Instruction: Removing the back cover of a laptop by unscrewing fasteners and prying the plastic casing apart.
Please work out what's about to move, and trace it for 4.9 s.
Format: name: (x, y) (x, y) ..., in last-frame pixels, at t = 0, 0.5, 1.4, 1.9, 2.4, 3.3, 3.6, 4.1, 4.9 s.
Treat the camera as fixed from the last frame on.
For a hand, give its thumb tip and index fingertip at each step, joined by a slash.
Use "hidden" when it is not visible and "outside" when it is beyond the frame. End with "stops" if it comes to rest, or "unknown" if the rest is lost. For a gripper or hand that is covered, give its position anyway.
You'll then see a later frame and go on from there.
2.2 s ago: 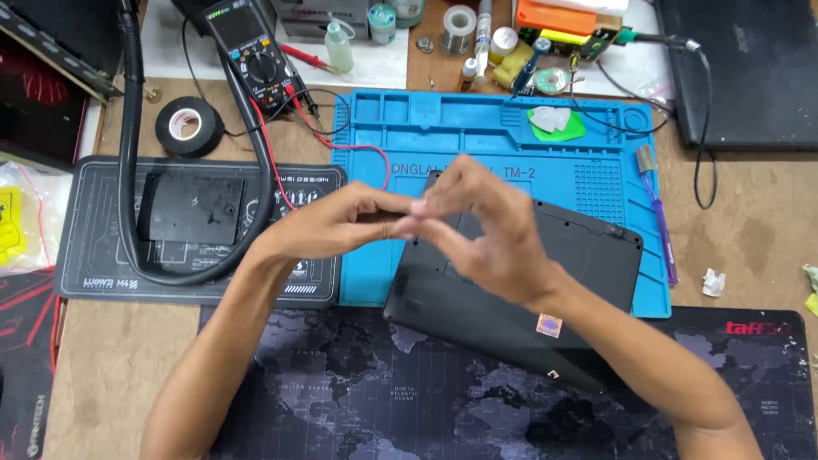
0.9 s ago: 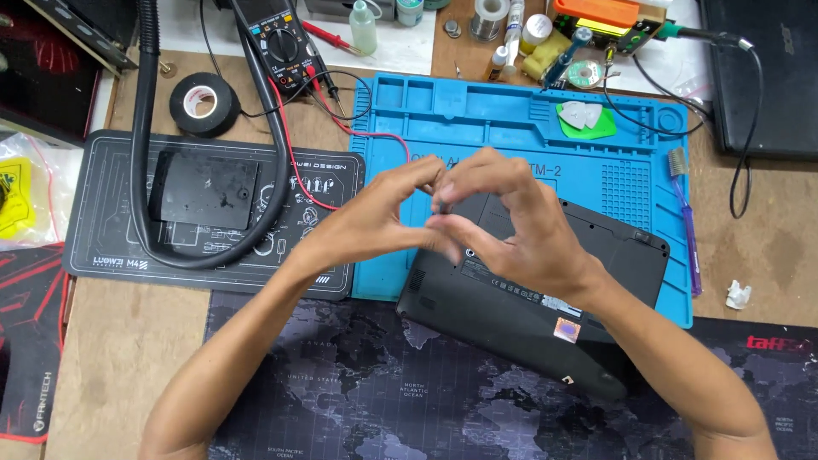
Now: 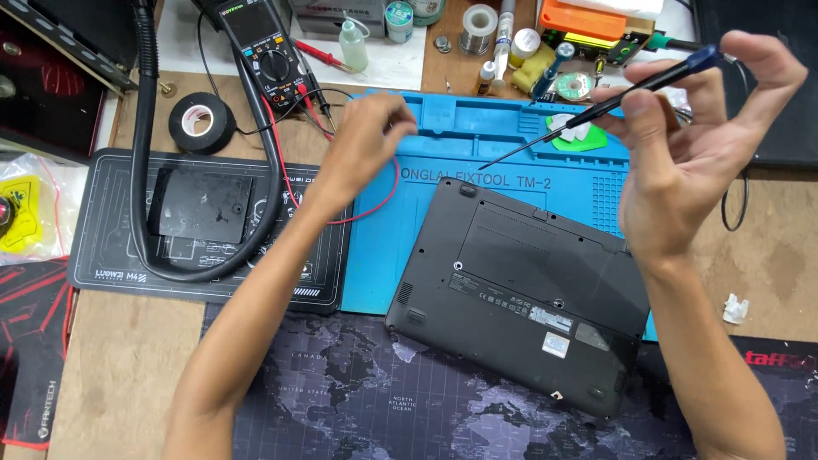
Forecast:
black laptop with stickers and red trim: (521, 294) (521, 294) (521, 294) (519, 298) (517, 291) (526, 276) (546, 217) (546, 248) (486, 316)
blue and black precision screwdriver: (601, 109) (589, 113) (494, 141) (562, 121) (642, 219) (716, 267) (726, 278) (752, 261) (588, 211)
left hand: (417, 127)/(416, 132) (393, 100)/(398, 98) (460, 171)/(470, 160) (484, 196)/(488, 190) (545, 241)/(528, 209) (550, 201)/(492, 198) (457, 168)/(418, 198) (423, 243)/(417, 250) (414, 253)/(391, 259)
right hand: (636, 84)/(721, 55) (613, 92)/(690, 68) (507, 128)/(548, 103) (564, 137)/(555, 96) (595, 251)/(627, 232) (671, 242)/(657, 234) (670, 260)/(667, 233) (699, 247)/(687, 213) (562, 214)/(578, 209)

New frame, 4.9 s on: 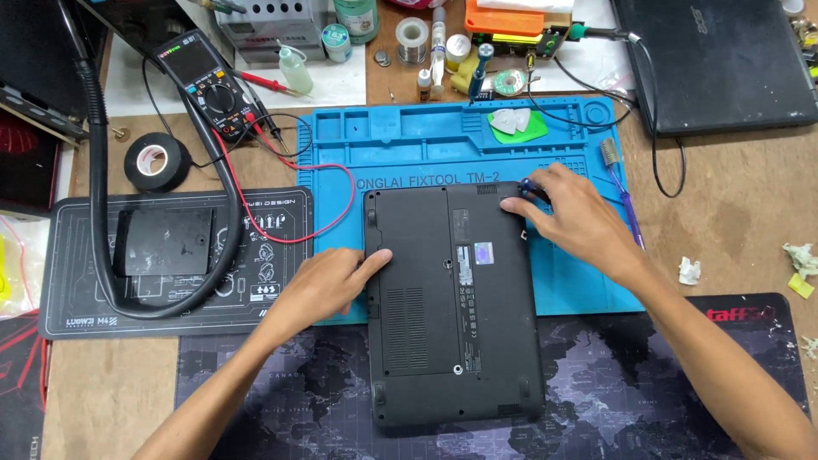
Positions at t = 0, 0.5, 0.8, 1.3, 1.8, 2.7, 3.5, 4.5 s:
blue and black precision screwdriver: (537, 193) (539, 108) (494, 136) (474, 136) (456, 132) (445, 130) (458, 141) (450, 127)
left hand: (378, 256)/(361, 265) (422, 152)/(410, 164) (439, 153)/(447, 146) (459, 150)/(477, 135) (471, 151)/(457, 133) (458, 134)/(468, 115) (447, 159)/(471, 147) (464, 146)/(471, 147)
right hand: (512, 199)/(528, 193) (506, 113)/(515, 78) (486, 138)/(535, 113) (455, 144)/(502, 104) (459, 116)/(467, 92) (427, 131)/(449, 92) (460, 136)/(482, 111) (431, 131)/(454, 89)

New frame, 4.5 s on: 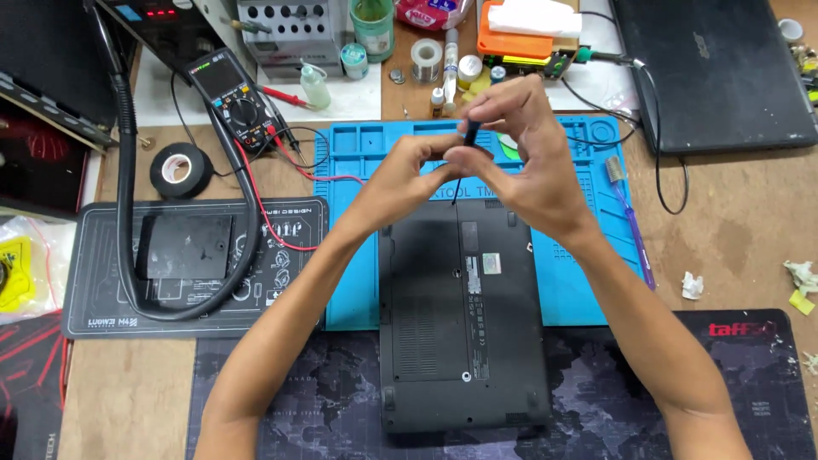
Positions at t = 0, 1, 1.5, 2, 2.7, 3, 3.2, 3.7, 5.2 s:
black laptop with stickers and red trim: (463, 316) (463, 316) (463, 316) (463, 316) (463, 316) (463, 316) (463, 316) (461, 314) (461, 268)
blue and black precision screwdriver: (467, 147) (498, 115) (480, 110) (521, 132) (418, 150) (409, 150) (446, 141) (550, 231) (608, 193)
left hand: (479, 164)/(484, 165) (448, 185)/(449, 159) (384, 131)/(392, 126) (392, 129)/(390, 131) (382, 146)/(404, 159) (351, 139)/(385, 156) (369, 146)/(402, 161) (461, 225)/(443, 199) (357, 198)/(357, 203)
right hand: (450, 151)/(474, 115) (512, 99)/(567, 71) (517, 95)/(569, 87) (538, 120)/(591, 96) (425, 146)/(450, 116) (417, 145)/(440, 113) (454, 130)/(483, 96) (520, 242)/(541, 228) (556, 224)/(557, 203)

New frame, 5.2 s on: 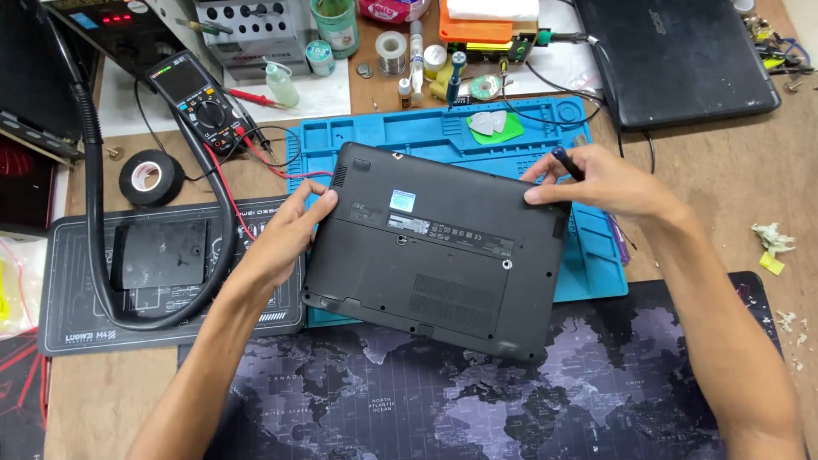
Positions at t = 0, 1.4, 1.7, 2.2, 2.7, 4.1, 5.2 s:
blue and black precision screwdriver: (573, 167) (490, 130) (438, 161) (395, 161) (318, 157) (283, 127) (485, 127)
red multimeter test lead: (258, 238) (258, 238) (258, 238) (258, 238) (289, 239) (223, 259) (249, 257)
left hand: (330, 193)/(330, 199) (337, 222)/(317, 218) (324, 225)/(320, 217) (335, 238)/(325, 223) (304, 241)/(296, 240) (144, 226)/(178, 220) (465, 152)/(473, 146)
right hand: (526, 201)/(526, 182) (497, 156)/(486, 144) (433, 184)/(435, 173) (374, 191)/(399, 180) (326, 173)/(335, 168) (294, 142)/(273, 143) (484, 120)/(510, 83)

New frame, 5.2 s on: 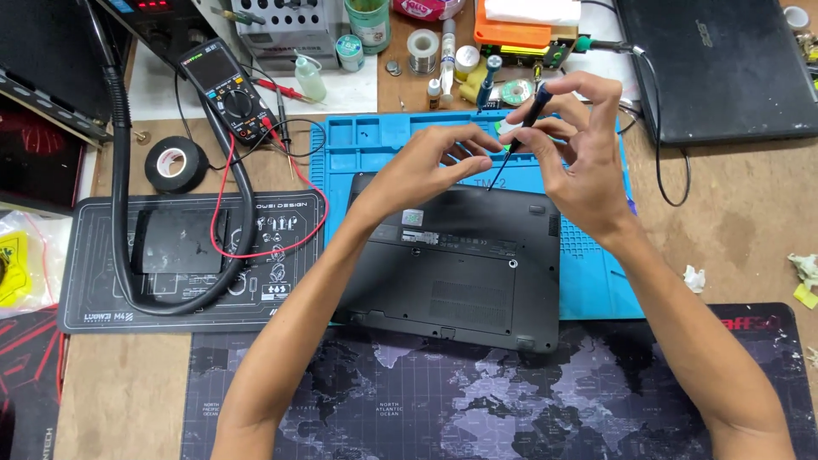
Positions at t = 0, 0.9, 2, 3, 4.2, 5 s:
blue and black precision screwdriver: (519, 138) (513, 133) (512, 126) (513, 118) (506, 104) (556, 129)
left hand: (494, 160)/(502, 155) (527, 148)/(527, 145) (515, 139)/(525, 137) (489, 183)/(485, 151) (359, 127)/(366, 129) (442, 191)/(440, 186)
right hand: (518, 130)/(551, 94) (525, 111)/(538, 95) (525, 102)/(536, 80) (515, 103)/(541, 58) (527, 86)/(576, 63) (551, 144)/(539, 111)

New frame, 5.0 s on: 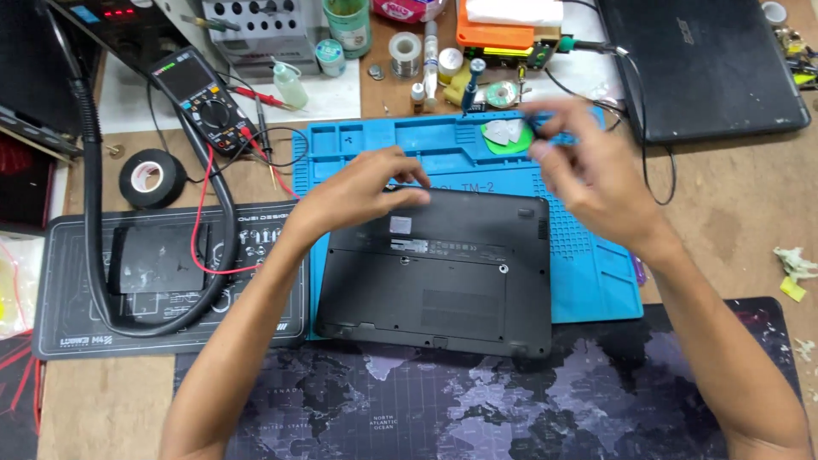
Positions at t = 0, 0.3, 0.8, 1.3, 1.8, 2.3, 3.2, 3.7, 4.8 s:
black laptop with stickers and red trim: (437, 268) (437, 268) (436, 268) (436, 267) (464, 202) (457, 209) (451, 230) (444, 244) (411, 231)
blue and black precision screwdriver: (542, 134) (537, 198) (468, 186) (468, 181) (476, 158) (481, 164) (476, 172) (477, 181) (506, 364)
left hand: (429, 199)/(427, 193) (432, 227)/(425, 191) (440, 364)/(468, 311) (449, 374)/(473, 332) (473, 223)/(381, 175) (433, 221)/(256, 202) (410, 255)/(254, 243) (413, 270)/(371, 237) (412, 150)/(425, 157)
right hand: (538, 149)/(525, 116) (512, 202)/(511, 193) (444, 191)/(452, 194) (435, 196)/(441, 192) (455, 177)/(444, 182) (457, 180)/(439, 181) (453, 184)/(435, 184) (449, 191)/(437, 188) (454, 338)/(438, 320)

